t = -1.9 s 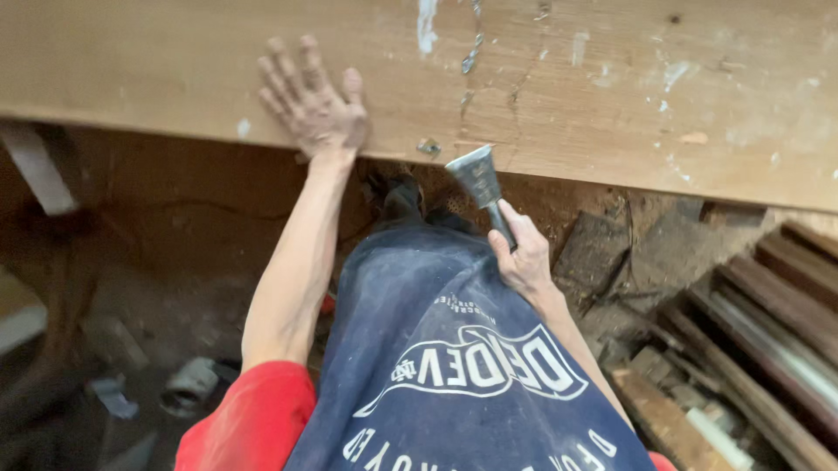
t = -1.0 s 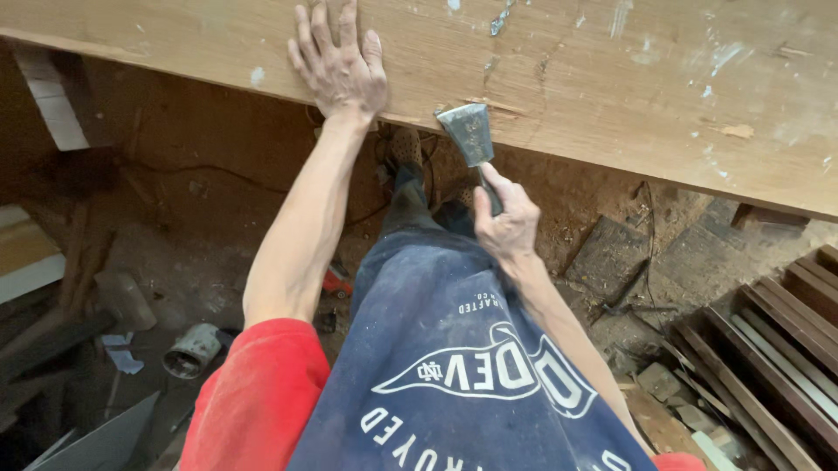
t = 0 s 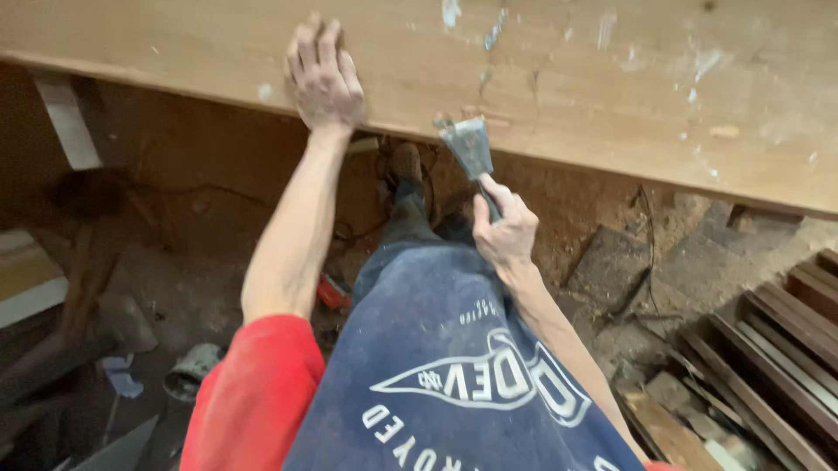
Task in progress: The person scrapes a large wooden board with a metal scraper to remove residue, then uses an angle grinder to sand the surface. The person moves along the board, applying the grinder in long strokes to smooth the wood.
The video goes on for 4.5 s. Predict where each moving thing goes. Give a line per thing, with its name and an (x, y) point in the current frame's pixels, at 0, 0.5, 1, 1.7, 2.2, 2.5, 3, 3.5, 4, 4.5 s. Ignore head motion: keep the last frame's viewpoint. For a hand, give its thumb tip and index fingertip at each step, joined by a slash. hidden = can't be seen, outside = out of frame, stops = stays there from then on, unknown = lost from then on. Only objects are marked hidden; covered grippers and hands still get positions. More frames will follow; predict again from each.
metal scraper: (474, 158) (484, 164) (478, 166) (458, 133) (449, 123) (475, 150) (526, 86) (536, 78) (518, 102) (532, 41)
left hand: (340, 48)/(330, 15) (334, 47)/(314, 12) (336, 52)/(322, 23) (323, 42)/(321, 24) (319, 47)/(316, 24) (331, 45)/(330, 27) (429, 49)/(404, 5) (430, 48)/(411, 5) (425, 47)/(408, 9) (425, 53)/(410, 17)
right hand: (484, 197)/(489, 178) (483, 190)/(488, 168) (474, 191)/(478, 167) (471, 180)/(472, 159) (465, 169)/(464, 150) (490, 198)/(495, 174) (524, 142)/(534, 121) (528, 118)/(535, 98) (523, 110)/(531, 90) (522, 109)/(534, 86)

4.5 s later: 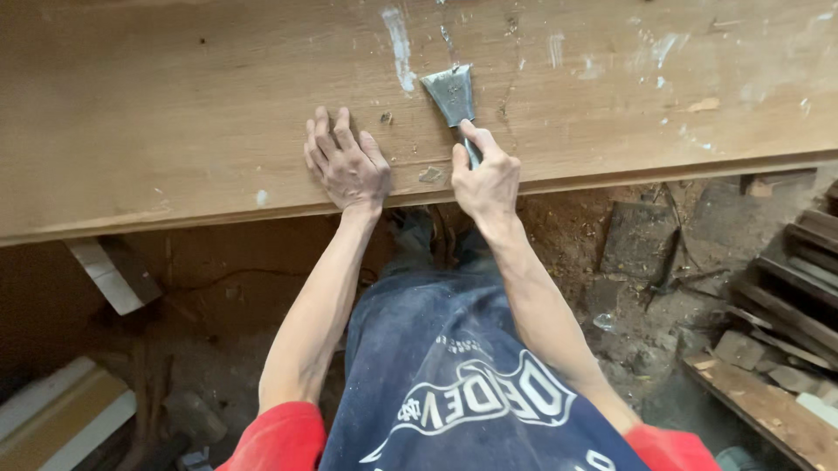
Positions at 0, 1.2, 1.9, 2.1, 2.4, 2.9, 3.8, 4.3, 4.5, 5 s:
metal scraper: (454, 103) (460, 72) (463, 20) (466, 21) outside outside (529, 177) (509, 157) (512, 154) (532, 161)
left hand: (367, 137)/(343, 112) (378, 138)/(351, 113) (383, 136)/(354, 108) (382, 133)/(353, 106) (389, 131)/(362, 104) (380, 130)/(360, 110) (407, 134)/(382, 102) (419, 168)/(389, 142) (424, 165)/(397, 138) (429, 159)/(400, 132)
right hand: (466, 164)/(471, 140) (462, 100)/(469, 81) (461, 66)/(466, 50) (463, 66)/(472, 48) outside (470, 31)/(477, 25) (533, 209)/(538, 189) (526, 194)/(531, 175) (530, 189)/(534, 172) (538, 172)/(542, 152)

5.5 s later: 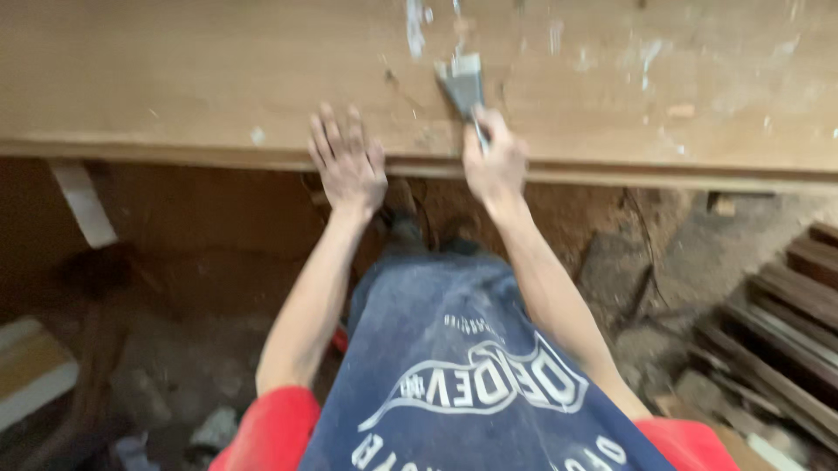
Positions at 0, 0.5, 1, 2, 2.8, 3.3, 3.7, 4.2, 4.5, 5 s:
metal scraper: (465, 92) (477, 156) (459, 182) (460, 193) (503, 212) (677, 273) (754, 280) (776, 287) (790, 274) (806, 250)
left hand: (376, 144)/(350, 110) (380, 148)/(355, 113) (382, 151)/(360, 115) (341, 135)/(313, 97) (373, 140)/(352, 103) (569, 215)/(580, 186) (673, 245)/(689, 215) (701, 248)/(718, 216) (708, 248)/(727, 219) (714, 244)/(732, 216)
right hand: (472, 133)/(477, 117) (488, 193)/(491, 177) (468, 209)/(471, 194) (461, 210)/(461, 191) (517, 252)/(520, 232) (657, 296)/(660, 293) (734, 293)/(741, 293) (763, 297)/(767, 295) (778, 281)/(768, 281) (787, 265)/(785, 263)

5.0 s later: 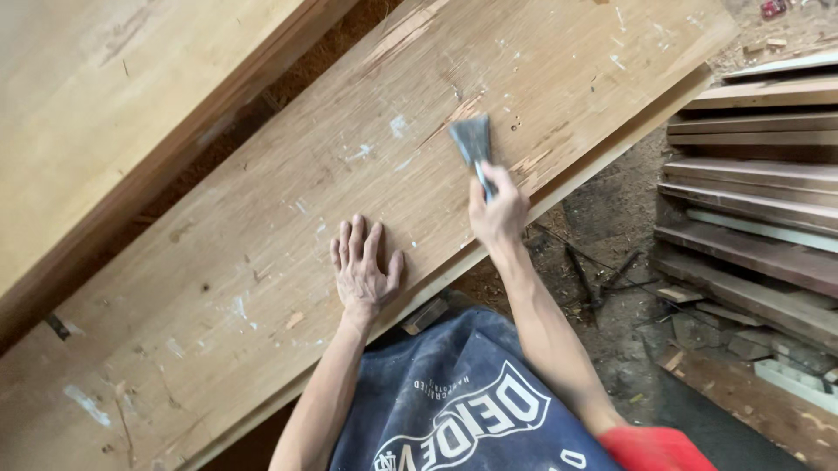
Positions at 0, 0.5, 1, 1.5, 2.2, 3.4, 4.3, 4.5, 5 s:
metal scraper: (474, 147) (456, 145) (444, 85) (454, 79) (475, 109) (285, 404) outside outside hidden
left hand: (398, 256)/(377, 225) (396, 255)/(374, 225) (397, 254)/(376, 226) (393, 257)/(377, 233) (389, 245)/(374, 222) (311, 434)/(308, 424) outside outside (137, 469)/outside
right hand: (478, 178)/(482, 171) (456, 172)/(461, 161) (445, 126)/(451, 118) (451, 106)/(459, 96) (474, 142)/(481, 128) (313, 417)/(296, 392) outside (2, 437)/outside (46, 412)/(34, 413)

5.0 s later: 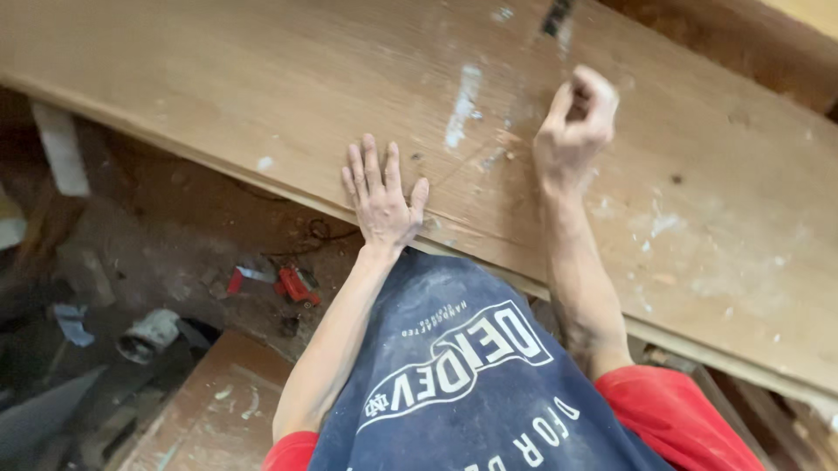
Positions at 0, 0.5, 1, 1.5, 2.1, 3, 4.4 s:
angle grinder: (344, 231) (344, 231) (344, 231) (344, 231) (344, 231) (383, 360) (196, 330)
left hand: (425, 180)/(391, 143) (438, 173)/(442, 159) (299, 261)/(293, 259) (348, 458)/(341, 457) (392, 414)/(401, 409) (395, 389)/(382, 389) (235, 412)/(199, 347)
right hand: (570, 88)/(579, 76) (500, 146)/(506, 139) (410, 228)/(421, 227) (363, 404)/(362, 396) (372, 369)/(379, 362) (386, 368)/(380, 356) (199, 327)/(197, 287)

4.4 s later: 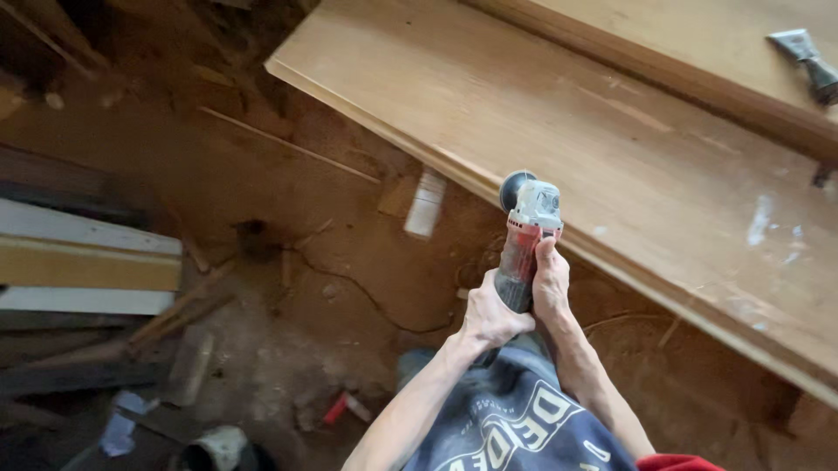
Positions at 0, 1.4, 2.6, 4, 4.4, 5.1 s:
angle grinder: (524, 246) (542, 69) (493, 20) (586, 292) (557, 265) (547, 124)
left hand: (531, 311)/(505, 266) (419, 9)/outside (427, 20)/outside (484, 153)/(508, 120) (482, 152)/(502, 114) (488, 118)/(493, 92)
right hand: (548, 234)/(521, 227) (533, 54)/(545, 50) (479, 8)/(499, 7) (593, 271)/(603, 279) (554, 245)/(574, 260) (538, 107)/(555, 105)

